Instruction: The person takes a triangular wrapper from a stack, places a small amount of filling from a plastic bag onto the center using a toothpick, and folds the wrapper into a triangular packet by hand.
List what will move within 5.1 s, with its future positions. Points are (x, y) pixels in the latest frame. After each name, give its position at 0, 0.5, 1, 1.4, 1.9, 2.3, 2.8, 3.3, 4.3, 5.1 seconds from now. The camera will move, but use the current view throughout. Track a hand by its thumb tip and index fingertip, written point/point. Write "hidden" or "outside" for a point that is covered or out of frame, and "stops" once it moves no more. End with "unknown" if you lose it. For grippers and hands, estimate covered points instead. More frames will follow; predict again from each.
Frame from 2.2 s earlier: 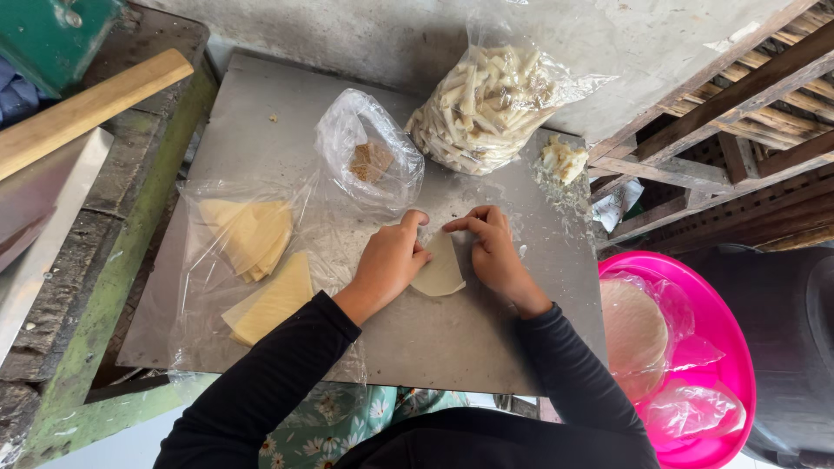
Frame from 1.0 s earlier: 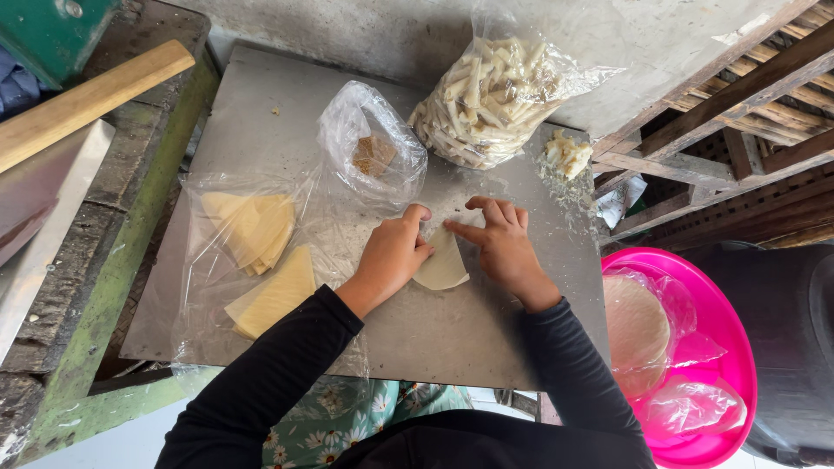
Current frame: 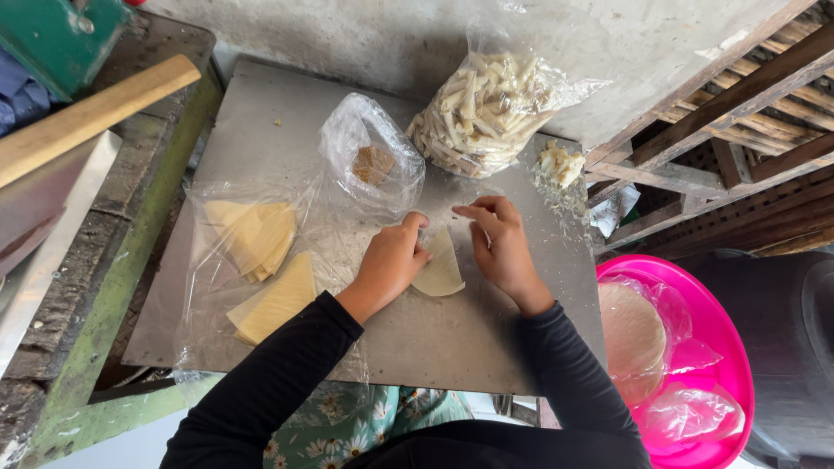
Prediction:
thin clear plastic spoon: hidden (388, 172) (386, 162) (396, 166) (468, 246) (471, 277) (476, 268) (406, 167) hidden hidden
small dab of brown filling: hidden hidden hidden hidden (438, 234) (437, 267) (435, 273) (435, 273) (446, 275) hidden
left hand: (429, 254)/(424, 227) (425, 282)/(417, 232) (421, 272)/(416, 240) (419, 274)/(415, 240) (414, 267)/(414, 237) (416, 269)/(413, 238) (419, 267)/(413, 235) (410, 254)/(418, 235) (439, 278)/(424, 234) (434, 266)/(426, 222)
right hand: (476, 228)/(457, 209) (397, 175)/(398, 165) (401, 169)/(398, 163) (417, 175)/(413, 172) (505, 261)/(499, 257) (502, 294)/(500, 286) (506, 294)/(498, 281) (425, 187)/(423, 164) (471, 287)/(465, 281) (456, 284)/(448, 270)

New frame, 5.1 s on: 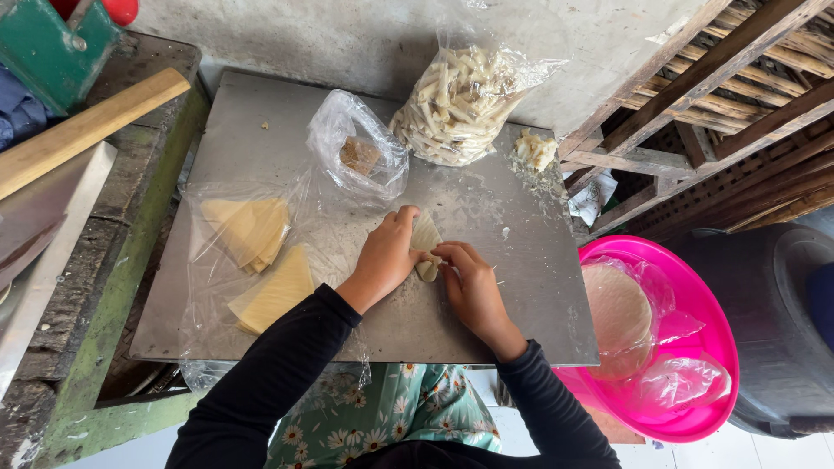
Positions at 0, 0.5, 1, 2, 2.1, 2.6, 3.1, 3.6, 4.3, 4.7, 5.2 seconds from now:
pale triangular pastry wrapper: (425, 248) (426, 246) (426, 259) (420, 244) (422, 244) (423, 242) (423, 242) (420, 239) (420, 232) (424, 238) (418, 229)
left hand: (424, 254)/(413, 212) (420, 251)/(414, 218) (416, 282)/(426, 248) (416, 252)/(408, 227) (417, 253)/(417, 233) (423, 252)/(416, 241) (421, 259)/(420, 243) (418, 247)/(409, 227) (418, 240)/(408, 217) (409, 239)/(421, 217) (414, 225)/(413, 202)
right hand: (445, 267)/(436, 254) (437, 270)/(428, 258) (436, 273)/(426, 265) (427, 255)/(430, 248) (429, 257)/(432, 251) (428, 255)/(434, 251) (433, 260)/(433, 253) (426, 249)/(432, 242) (430, 238)/(435, 235) (433, 249)/(434, 241) (426, 231)/(429, 226)

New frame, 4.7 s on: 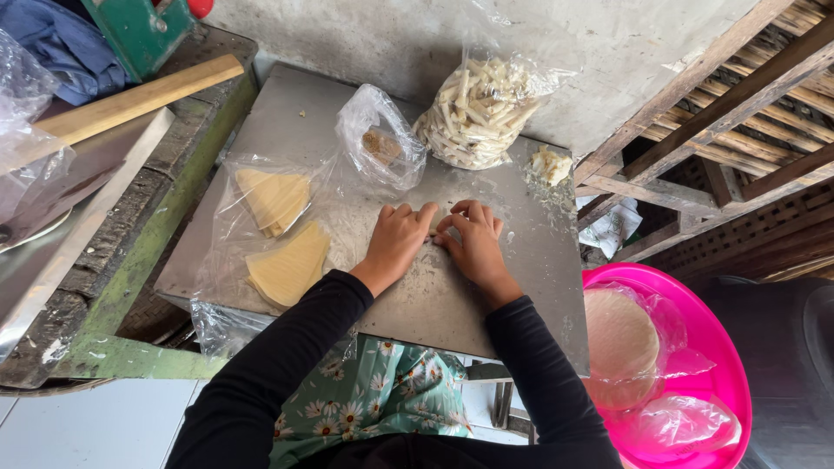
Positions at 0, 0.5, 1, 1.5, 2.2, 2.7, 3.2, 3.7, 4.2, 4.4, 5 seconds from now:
pale triangular pastry wrapper: (433, 229) (429, 220) (430, 215) (432, 211) (434, 201) (437, 198) (528, 37) hidden hidden hidden hidden
pale triangular pastry wrapper: hidden hidden hidden hidden hidden hidden hidden hidden (294, 260) (301, 259) (459, 247)
left hand: (419, 228)/(431, 207) (425, 215)/(426, 193) (422, 210)/(421, 184) (430, 206)/(426, 194) (428, 193)/(435, 177) (432, 194)/(421, 170) (513, 40)/outside (350, 191)/(343, 154) (282, 259)/(261, 225) (282, 255)/(271, 230) (450, 227)/(444, 200)
right hand: (440, 239)/(441, 232) (435, 222)/(439, 219) (438, 217)/(441, 213) (440, 211)/(442, 206) (443, 201)/(440, 197) (440, 205)/(445, 185) (460, 187)/(472, 168) (467, 185)/(476, 171) (467, 193)/(472, 182) (546, 197)/(543, 175) (565, 214)/(555, 186)

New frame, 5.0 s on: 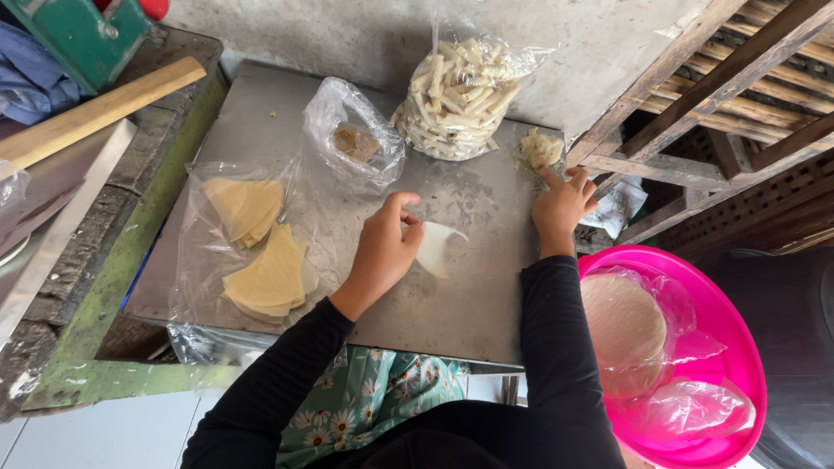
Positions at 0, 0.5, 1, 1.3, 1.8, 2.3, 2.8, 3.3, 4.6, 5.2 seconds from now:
left hand: (423, 224)/(415, 196) (413, 229)/(406, 205) (418, 238)/(413, 214) stops
right hand: (552, 200)/(541, 171) (551, 193)/(539, 170) (551, 198)/(539, 166) (549, 192)/(537, 175) (470, 223)/(436, 217) (469, 217)/(438, 208) (474, 217)/(437, 209) (461, 225)/(433, 210) (392, 151)/(391, 145) (399, 162)/(403, 156)

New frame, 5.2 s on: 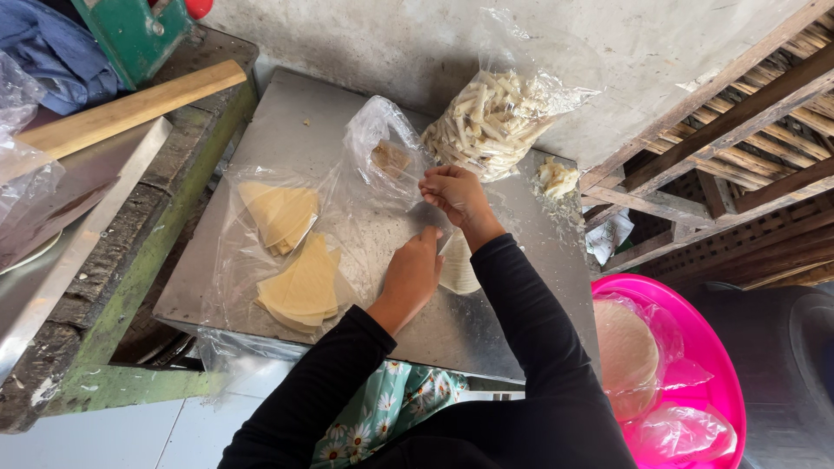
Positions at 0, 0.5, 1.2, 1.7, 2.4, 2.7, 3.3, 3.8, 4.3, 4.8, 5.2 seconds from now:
thin clear plastic spoon: (410, 176) (459, 202) (486, 284) (497, 264) hidden hidden hidden hidden hidden hidden hidden
small dab of brown filling: hidden (434, 190) (452, 275) (456, 277) (456, 277) (456, 277) hidden hidden hidden hidden hidden
left hand: (443, 256)/(437, 234) (444, 262)/(434, 241) (434, 249)/(432, 239) (432, 249)/(431, 237) (451, 271)/(435, 230) (441, 266)/(438, 227) (449, 270)/(440, 226) (444, 288)/(459, 243) (446, 269)/(451, 235) (453, 270)/(454, 243) (454, 268)/(447, 237)
right hand: (426, 179)/(429, 173) (493, 217)/(493, 209) (513, 293)/(515, 286) (526, 278)/(531, 273) (460, 203)/(463, 193) (493, 279)/(490, 262) (464, 276)/(469, 261) (457, 275)/(459, 249) (455, 293)/(469, 247) (459, 279)/(467, 251) (457, 265)/(469, 239)

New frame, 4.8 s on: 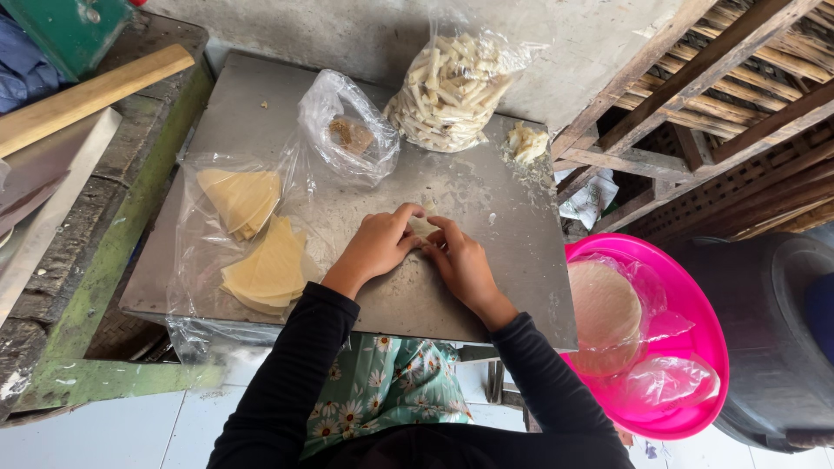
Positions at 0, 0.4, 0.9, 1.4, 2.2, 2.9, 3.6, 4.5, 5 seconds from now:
pale triangular pastry wrapper: (421, 233) (422, 229) (425, 231) (423, 225) (424, 220) (425, 212) (430, 225) (432, 267) (429, 229)
left hand: (420, 240)/(419, 213) (423, 239)/(414, 208) (421, 243)/(423, 218) (417, 231)/(406, 210) (413, 220)/(403, 198) (414, 210)/(410, 188) (420, 225)/(413, 203) (426, 272)/(422, 247) (423, 223)/(398, 186)
right hand: (426, 248)/(431, 220) (425, 236)/(436, 209) (432, 239)/(443, 209) (429, 234)/(448, 209) (431, 224)/(446, 202) (433, 216)/(443, 199) (435, 230)/(450, 195) (440, 266)/(452, 238) (434, 223)/(463, 191)

